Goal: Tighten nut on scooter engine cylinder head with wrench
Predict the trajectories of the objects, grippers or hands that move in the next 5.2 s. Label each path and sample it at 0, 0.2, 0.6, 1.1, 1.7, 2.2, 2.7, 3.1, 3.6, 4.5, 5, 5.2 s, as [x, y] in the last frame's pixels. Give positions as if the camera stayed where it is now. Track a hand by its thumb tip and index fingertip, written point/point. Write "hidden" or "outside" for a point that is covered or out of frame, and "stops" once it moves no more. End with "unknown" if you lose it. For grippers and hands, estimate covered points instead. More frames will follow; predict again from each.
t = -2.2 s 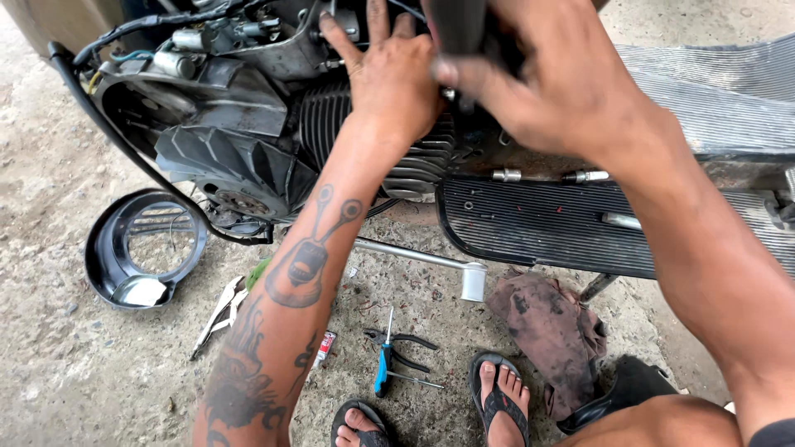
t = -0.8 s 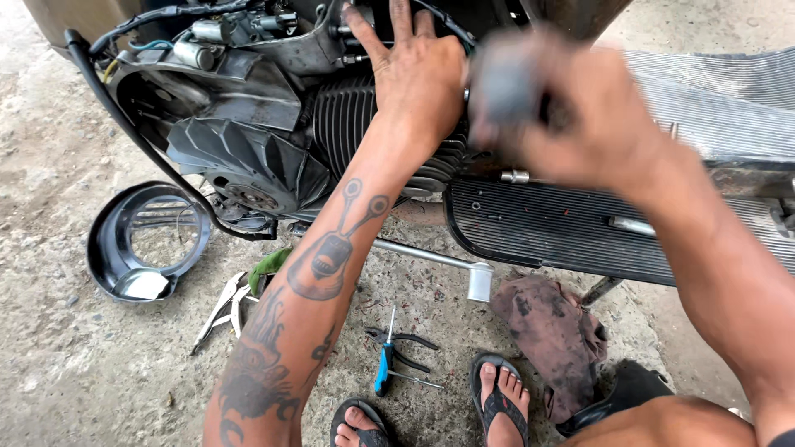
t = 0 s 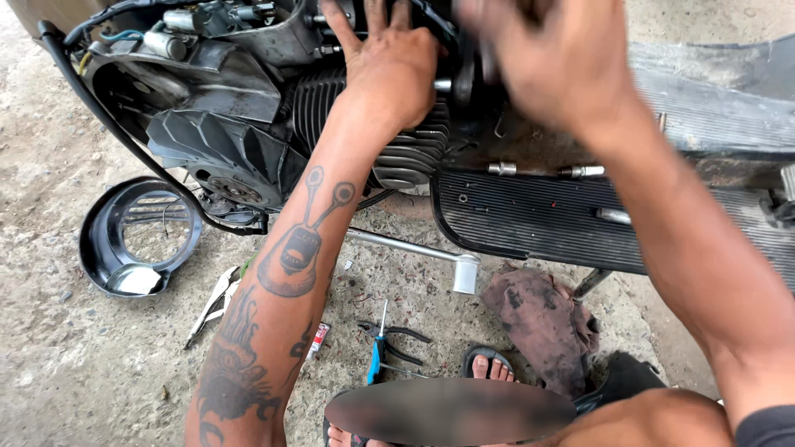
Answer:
ratchet wrench with black and red handle: [473, 37] [482, 32] [443, 196] [475, 45] [443, 194] [450, 183] [462, 9] [439, 195] [443, 161] [449, 189] [462, 152] [459, 160]
left hand: [399, 87]/[434, 58] [415, 76]/[422, 53] [410, 71]/[421, 58] [421, 87]/[444, 65] [414, 72]/[422, 63] [412, 91]/[437, 65] [413, 84]/[423, 55] [413, 66]/[419, 57] [418, 102]/[443, 72] [405, 71]/[418, 64] [426, 84]/[443, 67] [434, 91]/[439, 65]
right hand: outside/[509, 27] outside/[484, 42] [429, 224]/[424, 228] [456, 73]/[466, 65] [429, 220]/[426, 226] [439, 193]/[432, 184] [443, 13]/[483, 8] [433, 225]/[427, 225] [435, 179]/[435, 153] [456, 223]/[437, 235] [459, 178]/[448, 161] unknown

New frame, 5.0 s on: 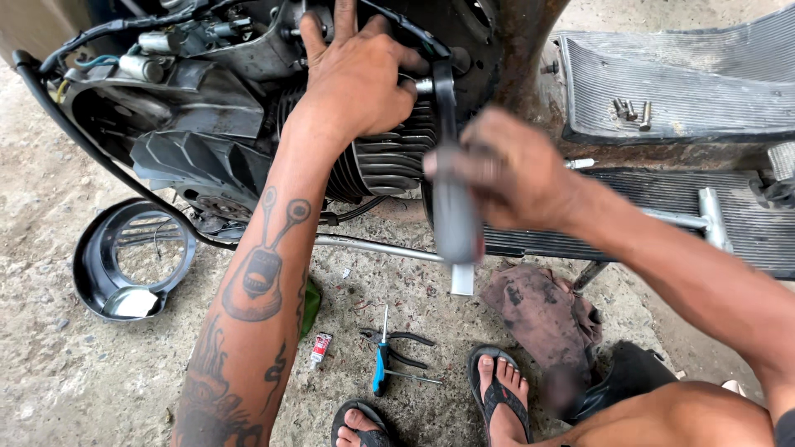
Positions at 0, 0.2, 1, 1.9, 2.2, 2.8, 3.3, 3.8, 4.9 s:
ratchet wrench with black and red handle: [450, 155] [447, 164] [440, 190] [436, 197] [434, 199] [427, 173] [418, 143] [441, 188] hidden
left hand: [410, 90]/[425, 71] [418, 96]/[421, 70] [389, 69]/[401, 69] [400, 62]/[402, 63] [389, 81]/[401, 57] [393, 83]/[408, 44] [396, 70]/[414, 67] [388, 71]/[403, 71] [399, 80]/[405, 38]

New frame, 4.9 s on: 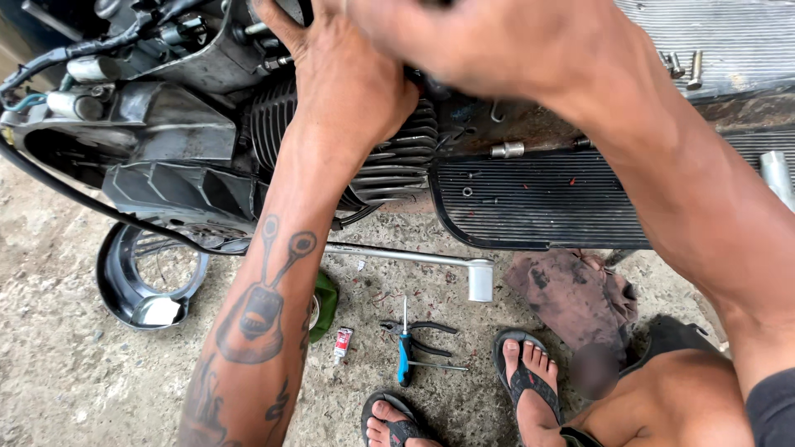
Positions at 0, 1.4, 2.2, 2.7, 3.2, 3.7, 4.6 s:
ratchet wrench with black and red handle: hidden hidden [442, 211] [422, 217] [415, 196] [408, 199] [414, 160]
left hand: [388, 76]/[391, 21] [396, 67]/[395, 6] [401, 84]/[418, 70] [404, 77]/[415, 64] [308, 307]/[368, 195] [418, 347]/[435, 352] [250, 337]/[400, 348]

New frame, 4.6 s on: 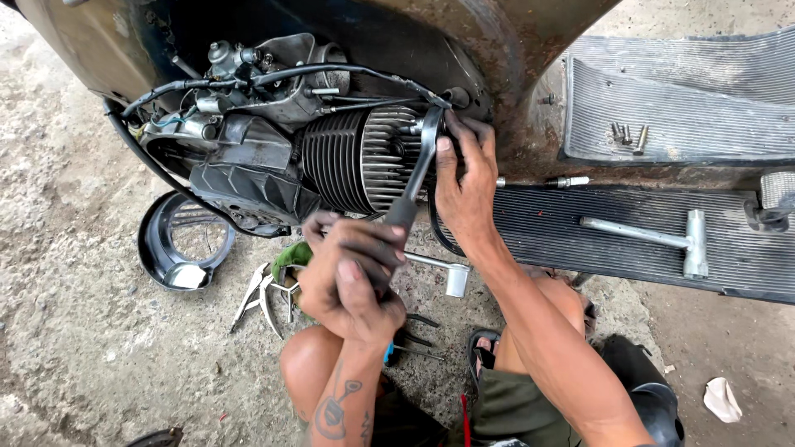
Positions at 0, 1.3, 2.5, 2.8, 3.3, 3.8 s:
ratchet wrench with black and red handle: [409, 199] [401, 188] [384, 107] [427, 224] [382, 163] [423, 220]
left hand: [341, 264]/[389, 287] [296, 224]/[352, 229] outside/[335, 38] [381, 324]/[405, 321] [261, 118]/[333, 162] [395, 303]/[407, 313]
right hand: [448, 141]/[447, 112] [439, 156]/[452, 114] [435, 150]/[448, 115] [442, 161]/[451, 110] [427, 158]/[444, 126] [437, 164]/[447, 118]

